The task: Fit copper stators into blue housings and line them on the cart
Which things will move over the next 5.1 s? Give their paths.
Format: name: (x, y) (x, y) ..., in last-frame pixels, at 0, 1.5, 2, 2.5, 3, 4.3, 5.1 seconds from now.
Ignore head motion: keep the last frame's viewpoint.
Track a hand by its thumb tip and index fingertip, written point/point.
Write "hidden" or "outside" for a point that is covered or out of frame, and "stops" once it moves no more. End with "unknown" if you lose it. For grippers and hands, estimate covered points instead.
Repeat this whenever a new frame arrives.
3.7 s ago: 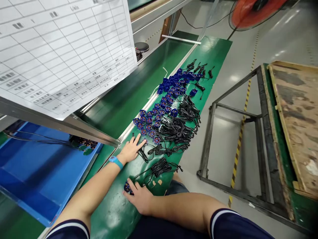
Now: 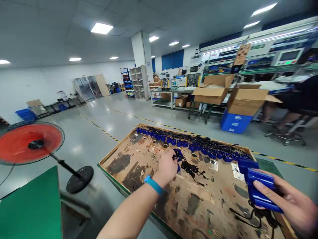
pair of blue housings with black cords: (177, 156) (127, 144) (129, 141) (129, 141) (131, 143) (132, 138) (132, 133)
blue housing with black cord: (177, 167) (130, 147) stops
left hand: (173, 160)/(176, 159) (128, 150)/(133, 145) (128, 144)/(131, 142) (130, 144)/(132, 143) (129, 155)/(136, 147) (133, 140)/(133, 134) (132, 153)/(138, 145)

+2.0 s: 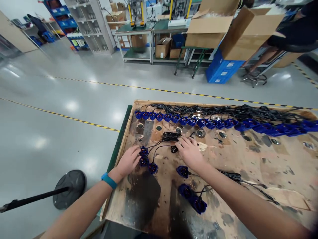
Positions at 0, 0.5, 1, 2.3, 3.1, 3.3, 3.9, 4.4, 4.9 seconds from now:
pair of blue housings with black cords: (144, 156) (144, 156) (146, 154) (142, 141) (137, 132) stops
blue housing with black cord: (153, 169) (153, 169) (153, 169) (153, 169) (154, 167) (158, 166) (154, 165) (151, 135) (150, 136)
blue housing with black cord: (183, 171) (183, 171) (183, 171) (183, 171) (184, 171) (167, 170) (159, 169) (158, 136) (155, 137)
left hand: (139, 156)/(142, 150) (145, 157)/(145, 151) (149, 175)/(154, 155) (140, 141)/(136, 130) (155, 172)/(161, 155) (155, 166)/(168, 159) (160, 177)/(159, 163) (162, 139)/(155, 134) (159, 139)/(154, 128)
right hand: (180, 148)/(176, 145) (171, 159)/(168, 153) (170, 142)/(169, 135) (164, 128)/(162, 128) (182, 172)/(186, 167) (170, 177)/(168, 166) (190, 156)/(185, 154) (177, 128)/(177, 124) (174, 126)/(171, 122)

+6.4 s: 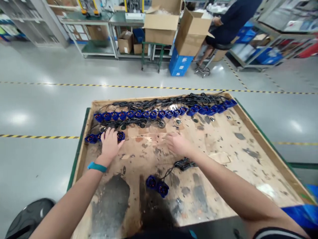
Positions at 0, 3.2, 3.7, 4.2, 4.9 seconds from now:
right hand: (167, 143)/(163, 139) outside outside outside outside

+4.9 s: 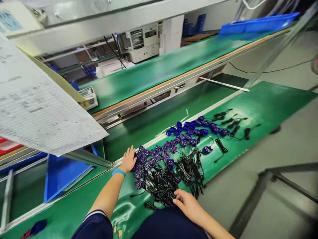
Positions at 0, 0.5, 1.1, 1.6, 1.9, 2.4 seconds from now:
pair of blue housings with black cords: hidden (131, 174) (131, 177) (130, 180) (129, 182) (122, 184)
left hand: (135, 157)/(135, 150) (126, 173)/(122, 171) (122, 200)/(128, 186) (122, 197)/(129, 189) (123, 201)/(128, 188) (121, 196)/(125, 185)
right hand: (175, 199)/(173, 197) (141, 205)/(142, 193) (136, 203)/(138, 192) (138, 202)/(140, 195) (138, 205)/(139, 198) (135, 205)/(138, 192)

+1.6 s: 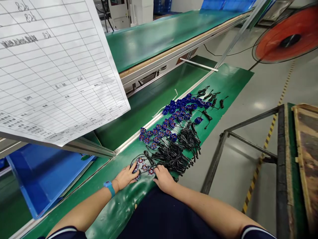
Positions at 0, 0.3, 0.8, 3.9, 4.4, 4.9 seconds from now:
pair of blue housings with black cords: (138, 164) (138, 166) (137, 167) hidden hidden outside
blue housing with black cord: (137, 176) (138, 178) (141, 173) hidden hidden outside
blue housing with black cord: hidden hidden hidden (218, 117) outside outside
pair of blue housings with black cords: hidden hidden hidden (234, 150) outside outside
left hand: (135, 181)/(139, 172) (137, 184)/(139, 171) (143, 177)/(141, 167) unknown
right hand: (155, 179)/(154, 172) (155, 181)/(154, 175) (153, 182)/(152, 171) (281, 147)/(246, 124) unknown

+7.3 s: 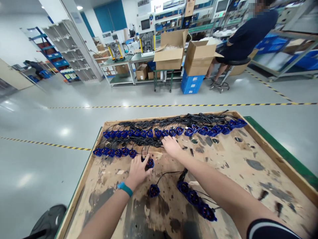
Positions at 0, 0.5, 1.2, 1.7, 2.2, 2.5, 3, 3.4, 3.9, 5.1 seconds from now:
pair of blue housings with black cords: (147, 163) (147, 157) (146, 152) stops
blue housing with black cord: (154, 191) (154, 191) (154, 191) (162, 186) (173, 177) (166, 178) (161, 178) (161, 171) (160, 153) (161, 151)
blue housing with black cord: (183, 187) (183, 187) (183, 187) (183, 187) (183, 185) (174, 182) (169, 181) (168, 173) (168, 155) (169, 153)
pair of blue housings with black cords: (201, 204) (201, 204) (201, 204) (201, 204) (201, 204) (201, 204) (201, 204) (201, 204) (201, 204) (191, 165)
left hand: (151, 169)/(148, 154) (151, 162)/(144, 149) (153, 157)/(142, 144) (163, 189)/(176, 187) (182, 194)/(189, 181) (181, 191)/(173, 178) (175, 193)/(167, 173) (173, 177)/(167, 168) (173, 162)/(164, 145) (193, 173)/(193, 159)
right hand: (165, 143)/(163, 144) (149, 161)/(151, 151) (178, 162)/(174, 159) (238, 201)/(227, 198) (254, 211)/(242, 203) (228, 182)/(223, 179) (196, 159)/(190, 159) (188, 154)/(184, 152) (186, 142)/(181, 139) (215, 149)/(207, 141)

